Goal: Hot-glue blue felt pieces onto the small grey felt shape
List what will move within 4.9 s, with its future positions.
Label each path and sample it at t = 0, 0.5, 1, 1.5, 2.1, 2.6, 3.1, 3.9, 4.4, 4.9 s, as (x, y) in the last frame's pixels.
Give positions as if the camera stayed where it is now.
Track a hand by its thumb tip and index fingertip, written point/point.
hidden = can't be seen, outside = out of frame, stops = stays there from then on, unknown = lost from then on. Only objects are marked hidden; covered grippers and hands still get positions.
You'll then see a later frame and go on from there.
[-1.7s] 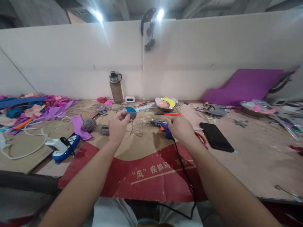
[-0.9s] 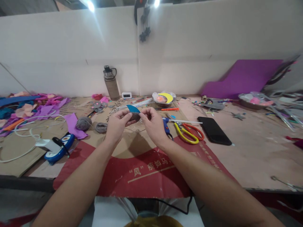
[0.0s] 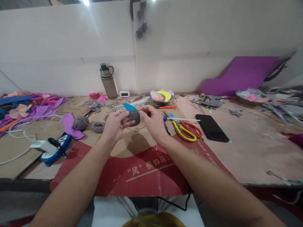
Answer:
left hand: (130, 112)/(127, 113) (130, 112)/(128, 114) (130, 115)/(129, 115) (135, 116)/(133, 113) (131, 113)/(128, 114) (137, 113)/(130, 115) (138, 111)/(135, 116) (134, 109)/(129, 113) stops

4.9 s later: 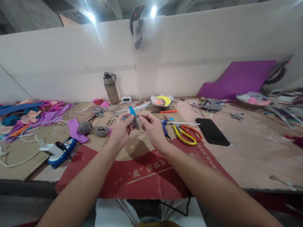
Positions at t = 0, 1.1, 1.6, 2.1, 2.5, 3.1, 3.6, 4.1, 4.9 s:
blue crescent wrapped in grey yarn: (135, 119) (132, 118) (123, 118) (123, 118) (125, 119) (127, 123) stops
blue hot glue gun: (163, 125) (163, 125) (163, 125) (159, 124) (153, 107) (145, 118) stops
left hand: (135, 115)/(131, 116) (132, 115)/(128, 115) (120, 112)/(119, 113) (121, 113)/(121, 113) (124, 114)/(124, 115) (128, 116)/(126, 119) (127, 117)/(126, 119) (127, 116)/(125, 119) (125, 115)/(124, 118)
right hand: (139, 117)/(137, 117) (138, 123)/(134, 122) (148, 121)/(146, 118) (160, 126)/(164, 127) (148, 113)/(151, 111) (144, 123)/(142, 120) stops

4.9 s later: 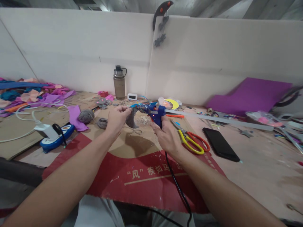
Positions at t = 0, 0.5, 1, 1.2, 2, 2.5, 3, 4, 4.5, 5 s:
blue crescent wrapped in grey yarn: (131, 117) (131, 116) (130, 115) (130, 115) (130, 112) (131, 112) (134, 115) (144, 118) stops
blue hot glue gun: (157, 113) (157, 114) (158, 113) (158, 113) (160, 119) (160, 126) (152, 122) stops
left hand: (132, 108)/(131, 111) (131, 108)/(129, 111) (130, 107)/(129, 110) (130, 107)/(128, 109) (129, 105)/(127, 107) (131, 106)/(129, 107) (136, 112)/(136, 113) (144, 113)/(141, 114) (145, 112)/(142, 114) (143, 111)/(139, 113)

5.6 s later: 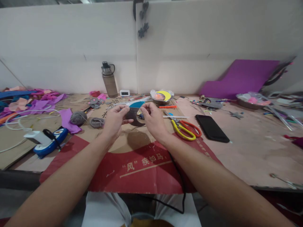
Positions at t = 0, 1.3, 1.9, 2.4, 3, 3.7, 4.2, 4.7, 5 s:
blue crescent wrapped in grey yarn: (134, 113) (134, 114) (138, 114) (134, 113) (136, 114) (112, 97) (80, 90) (124, 102) (120, 102)
blue hot glue gun: (141, 117) (141, 117) (141, 117) (141, 117) (141, 117) (141, 117) (141, 117) (150, 117) (158, 101)
small grey yarn bundle: (97, 122) (97, 122) (97, 122) (97, 122) (97, 122) (100, 126) (103, 128) (93, 130) (93, 130)
left hand: (131, 107)/(129, 109) (131, 109)/(129, 108) (139, 114)/(134, 110) (136, 113)/(136, 110) (136, 109)/(136, 109) (105, 95)/(105, 97) (72, 89)/(71, 91) (119, 100)/(118, 101) (117, 100)/(115, 102)
right hand: (142, 107)/(142, 109) (139, 107)/(142, 111) (141, 107)/(141, 110) (137, 111)/(135, 112) (139, 109)/(137, 111) (124, 132)/(124, 138) (136, 136)/(135, 146) (151, 123)/(153, 124) (154, 111)/(154, 108)

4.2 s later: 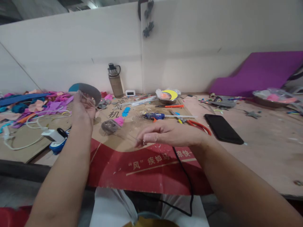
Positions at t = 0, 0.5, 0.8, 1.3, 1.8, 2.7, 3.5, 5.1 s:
blue crescent wrapped in grey yarn: (88, 91) (129, 102) (125, 102) (128, 105) (130, 105) (129, 105) (130, 105) (127, 103)
blue hot glue gun: (155, 117) (156, 117) (163, 100) (151, 104) (150, 104) (152, 104) (151, 104) hidden
small grey yarn bundle: (109, 127) (103, 129) stops
left hand: (81, 90)/(80, 92) (125, 100)/(123, 101) (123, 100)/(121, 102) (127, 102)/(124, 103) (129, 104)/(128, 105) (127, 102)/(126, 103) (128, 103)/(127, 103) (125, 102)/(122, 103)
right hand: (142, 135)/(140, 145) (156, 122)/(159, 123) (160, 110)/(160, 108) (146, 113)/(146, 105) (146, 115)/(145, 105) (148, 112)/(147, 100) (147, 114)/(146, 102) unknown

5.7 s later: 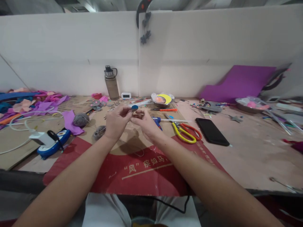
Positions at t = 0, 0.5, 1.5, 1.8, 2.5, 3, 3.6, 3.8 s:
blue crescent wrapped in grey yarn: (134, 110) (136, 112) (137, 112) (139, 116) (139, 117) (148, 111) stops
left hand: (130, 111)/(132, 110) (135, 110)/(133, 110) (134, 110)/(132, 110) (135, 113)/(135, 111) (135, 114)/(134, 113) (149, 107)/(147, 108) (149, 106)/(148, 107) (146, 106)/(146, 107)
right hand: (132, 116)/(139, 112) (140, 110)/(142, 112) (143, 109)/(142, 111) (144, 110)/(144, 113) (143, 112)/(145, 115) (153, 106)/(153, 109) stops

